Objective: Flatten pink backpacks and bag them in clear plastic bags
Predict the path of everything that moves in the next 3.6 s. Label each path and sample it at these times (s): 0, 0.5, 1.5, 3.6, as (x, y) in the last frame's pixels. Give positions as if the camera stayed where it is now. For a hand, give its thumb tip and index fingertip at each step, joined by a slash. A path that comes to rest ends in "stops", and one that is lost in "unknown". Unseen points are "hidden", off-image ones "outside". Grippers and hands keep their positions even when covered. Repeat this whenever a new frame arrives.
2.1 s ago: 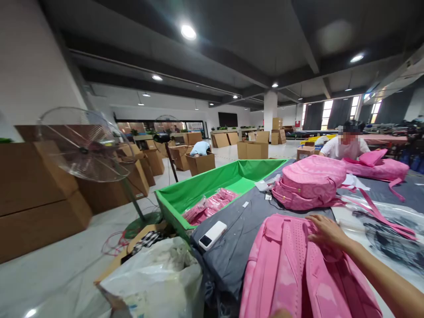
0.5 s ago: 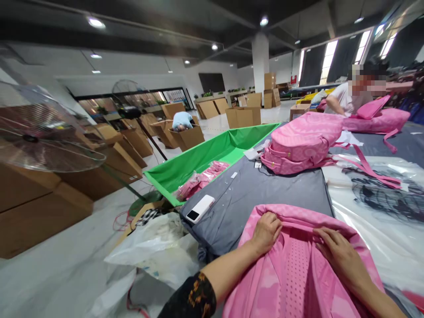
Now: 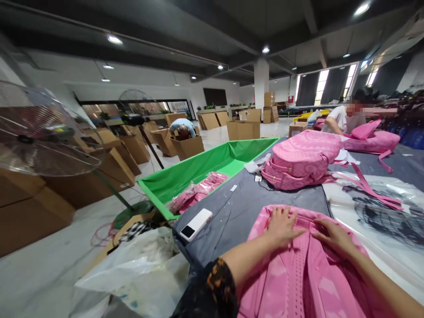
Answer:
pink backpack: (301, 274) (309, 264) (300, 248) (298, 262)
left hand: (306, 228)/(298, 212) (330, 262)/(312, 225) (320, 247)/(306, 215) unknown
right hand: (312, 228)/(311, 219) (336, 229)/(324, 215) (297, 204)/(291, 202) (266, 208)/(268, 205)

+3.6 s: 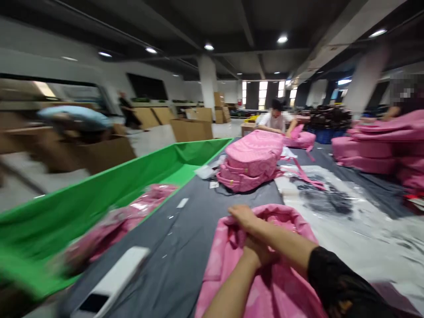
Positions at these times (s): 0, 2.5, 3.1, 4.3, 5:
pink backpack: (265, 269) (258, 254) (279, 289) (275, 273) outside
right hand: (227, 220)/(229, 215) (242, 214)/(239, 211) (254, 274)/(244, 250) outside (282, 268)/(272, 254)

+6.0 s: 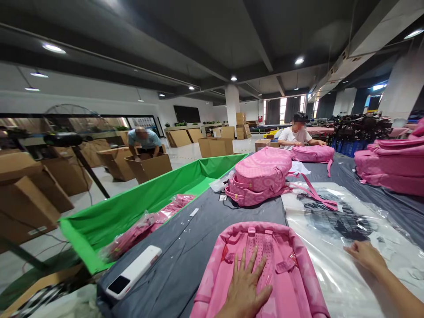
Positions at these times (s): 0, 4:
clear printed plastic bag: (348, 238) (265, 205)
left hand: (269, 287)/(265, 257) (211, 228)/(209, 229)
right hand: (343, 243)/(354, 249) (311, 243)/(303, 243)

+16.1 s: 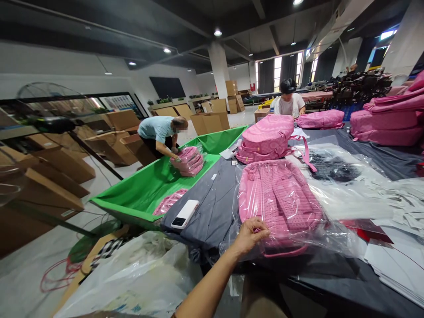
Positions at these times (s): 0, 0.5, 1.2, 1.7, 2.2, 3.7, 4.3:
clear printed plastic bag: (282, 214) (282, 213) (279, 207) (277, 207) (277, 207) (274, 207) (279, 207)

